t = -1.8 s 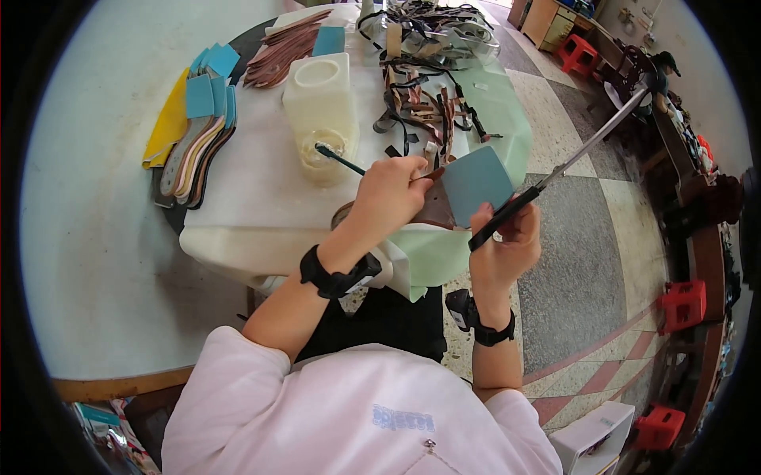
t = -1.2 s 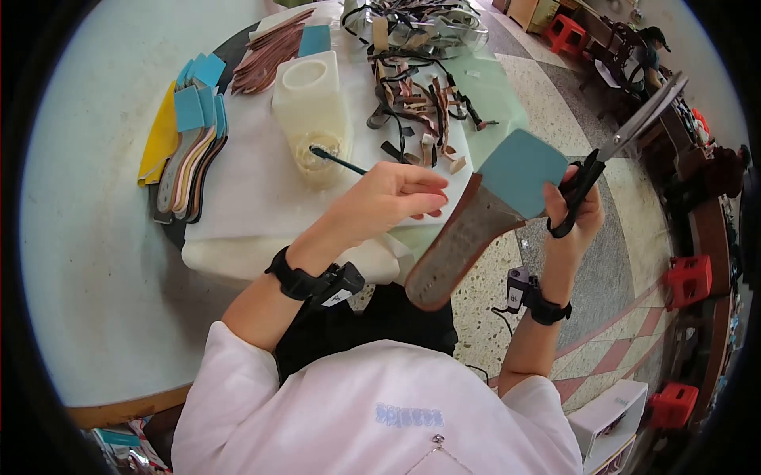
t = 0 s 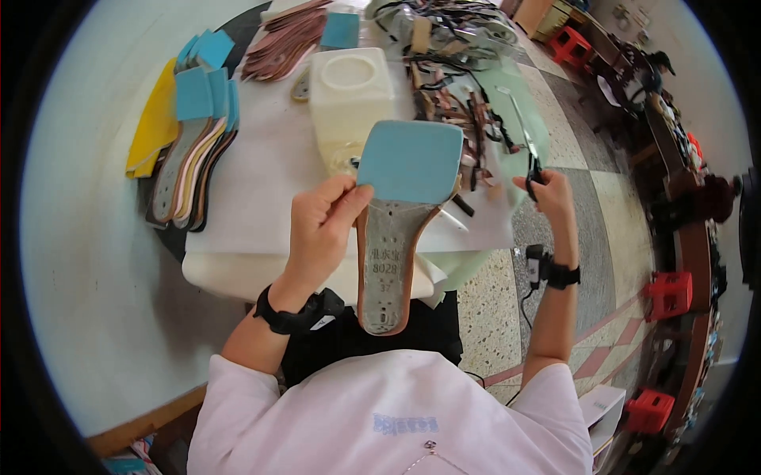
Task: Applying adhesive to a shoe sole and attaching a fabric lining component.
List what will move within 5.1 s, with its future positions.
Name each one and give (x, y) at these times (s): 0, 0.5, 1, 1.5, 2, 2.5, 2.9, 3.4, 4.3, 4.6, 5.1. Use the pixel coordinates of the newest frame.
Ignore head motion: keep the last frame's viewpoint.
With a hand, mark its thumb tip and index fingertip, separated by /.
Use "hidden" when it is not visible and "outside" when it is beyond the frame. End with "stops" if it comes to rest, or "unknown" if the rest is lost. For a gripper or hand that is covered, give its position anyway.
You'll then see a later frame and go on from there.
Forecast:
grey insole with blue toe pad and brown edge trim: (396, 220) (325, 225) (338, 241) (328, 242) (322, 258) (326, 261) (327, 260) (320, 256) (317, 247) (311, 245) (320, 250)
black-handled scissors: (530, 148) (507, 126) (502, 136) stops
left hand: (367, 191)/(369, 205) (296, 201)/(303, 215) (304, 222)/(307, 230) (322, 238)/(334, 237) (311, 252)/(316, 228) (316, 257)/(312, 232) (318, 257)/(314, 233) (312, 252)/(317, 239) (298, 239)/(321, 239) (290, 234)/(312, 233) (304, 242)/(322, 239)
right hand: (520, 179)/(532, 191) (518, 144)/(524, 139) (369, 219)/(361, 227) (353, 223)/(352, 236) (331, 260)/(341, 261) (341, 260)/(338, 264) (340, 266)/(341, 268) (344, 266)/(339, 267) (332, 264)/(338, 278) (332, 275)/(335, 276) (333, 280)/(339, 283)

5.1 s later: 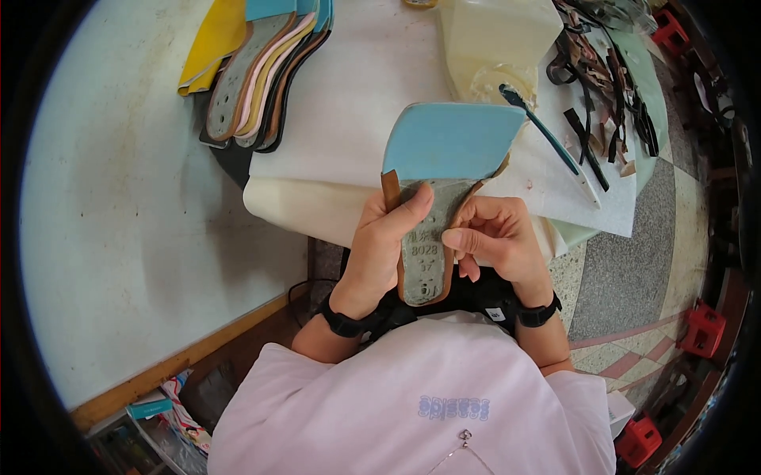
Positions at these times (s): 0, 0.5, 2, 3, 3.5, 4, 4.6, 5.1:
grey insole with blue toe pad and brown edge trim: (438, 197) (439, 202) (438, 203) (437, 209) (446, 206) (443, 200) (436, 204) (469, 187)
left hand: (419, 184)/(441, 183) (424, 192)/(445, 190) (421, 188)/(443, 181) (404, 190)/(397, 171) (420, 204)/(423, 176) (423, 218)/(422, 169) (406, 177)/(410, 191) (430, 219)/(435, 180)
right hand: (447, 237)/(453, 241) (453, 217)/(458, 230) (462, 199)/(461, 213) (466, 203)/(465, 231) (470, 202)/(465, 213) (472, 197)/(468, 215) (464, 194)/(455, 211) (501, 184)/(488, 205)

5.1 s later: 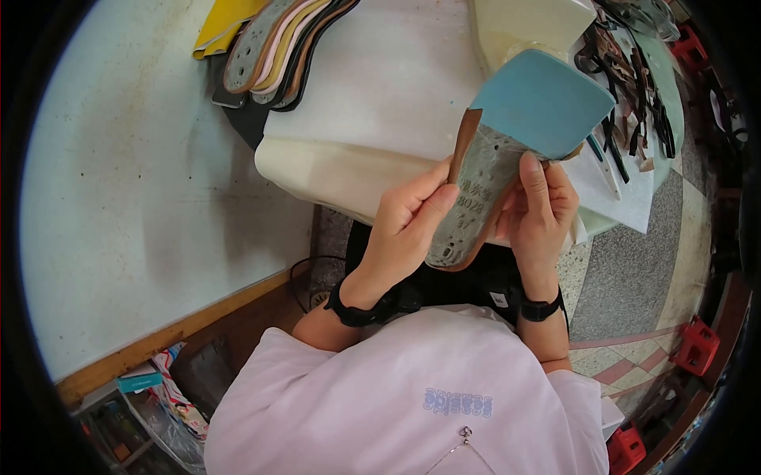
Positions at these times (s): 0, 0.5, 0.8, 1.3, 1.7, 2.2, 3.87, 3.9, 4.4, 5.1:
grey insole with blue toe pad and brown edge trim: (497, 160) (499, 162) (496, 160) (507, 156) (524, 157) (535, 155) (418, 49) (415, 49) (395, 47) (438, 51)
left hand: (455, 190)/(462, 150) (468, 231)/(471, 161) (460, 204)/(471, 170) (463, 209)/(477, 172) (464, 237)/(480, 185) (415, 228)/(438, 188) (437, 181)/(443, 175) (437, 180)/(443, 175) (425, 175)/(433, 162) (441, 191)/(439, 172)
right hand: (530, 160)/(515, 181) (537, 158)/(523, 183) (534, 158)/(521, 183) (546, 156)/(527, 171) (564, 160)/(544, 171) (575, 165)/(558, 166) (455, 187)/(455, 167) (458, 185)/(455, 166) (458, 183)/(473, 160) (463, 184)/(464, 182)

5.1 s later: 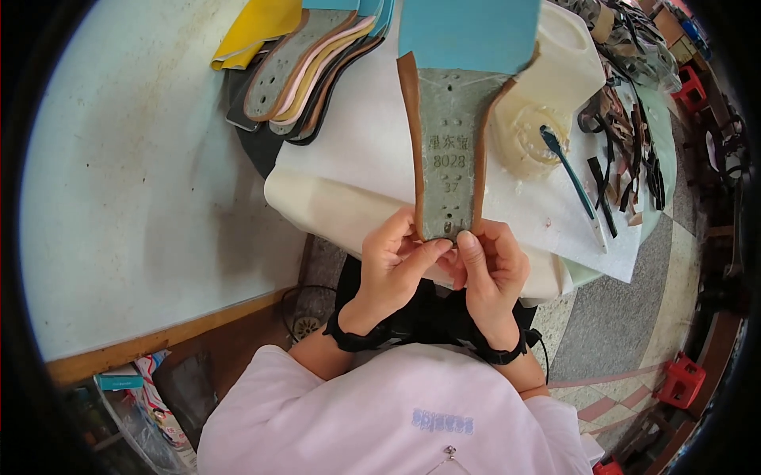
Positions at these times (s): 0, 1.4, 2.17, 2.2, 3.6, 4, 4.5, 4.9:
grey insole with blue toe pad and brown edge trim: (454, 107) (505, 144) (535, 193) (534, 194) (553, 211) (548, 187) (471, 111) (481, 121)
left hand: (442, 241)/(442, 223) (440, 256)/(456, 230) (442, 270)/(460, 250) (441, 271)/(459, 252) (437, 268)/(461, 238) (440, 259)/(460, 227) (433, 228)/(442, 188) (438, 239)/(448, 192)
right hand: (463, 236)/(464, 234) (478, 239)/(480, 247) (529, 221)/(511, 249) (530, 223)/(511, 251) (544, 252)/(538, 237) (571, 226)/(535, 218) outside (615, 413)/outside

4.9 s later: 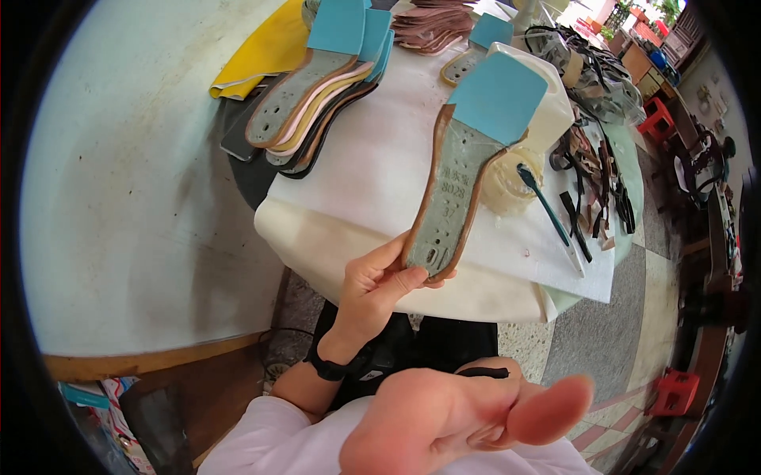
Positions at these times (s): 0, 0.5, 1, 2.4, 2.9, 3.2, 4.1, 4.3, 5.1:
grey insole with blue toe pad and brown edge trim: (464, 160) (467, 167) (434, 163) (375, 278) (425, 232) (291, 110) (296, 75) (308, 65) (308, 65)
left hand: (425, 270)/(432, 227) (427, 276)/(436, 235) (366, 277)/(379, 237) (354, 272)/(359, 269) (352, 316)/(359, 294) (243, 218)/(268, 203) (268, 117)/(235, 88) (304, 135)/(272, 93) (301, 135)/(251, 95)
right hand: (635, 323)/outside (541, 395)/(333, 421) (492, 279)/(529, 229) (398, 281)/(390, 265) (448, 240)/(436, 230) (405, 270)/(410, 245) (409, 266)/(409, 256) (413, 260)/(410, 253) (416, 253)/(411, 248)

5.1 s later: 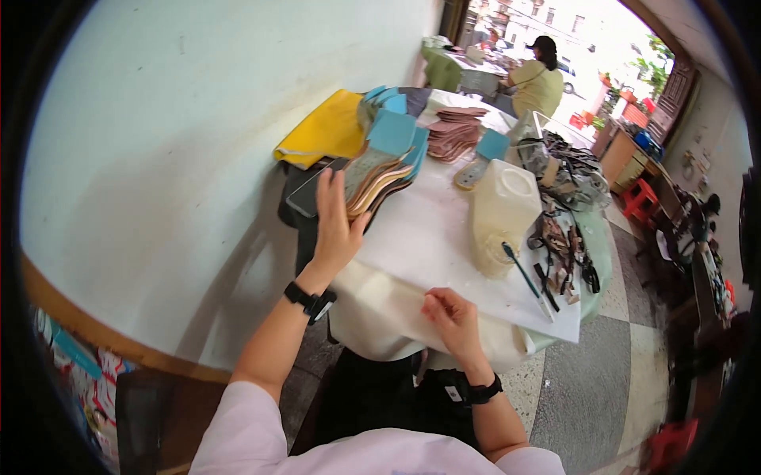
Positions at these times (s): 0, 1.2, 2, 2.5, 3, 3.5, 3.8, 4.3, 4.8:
plain grey insole with blue toe pad: hidden (408, 98) (407, 109) (491, 100) (481, 284) (456, 318) (477, 335) (508, 352) (509, 297)
left hand: (362, 208)/(339, 171) (376, 227)/(345, 190) (371, 230)/(341, 198) (367, 222)/(341, 197) (356, 247)/(333, 219) (410, 255)/(456, 318) (454, 266)/(478, 322) (488, 357)/(513, 341) (499, 322)/(505, 303)
right hand: (431, 300)/(427, 298) (418, 108)/(423, 115) (411, 107)/(419, 114) (504, 94)/(514, 104) (518, 325)/(518, 312) (505, 347)/(498, 327) (517, 358)/(508, 338) (531, 338)/(517, 307) (555, 298)/(555, 267)

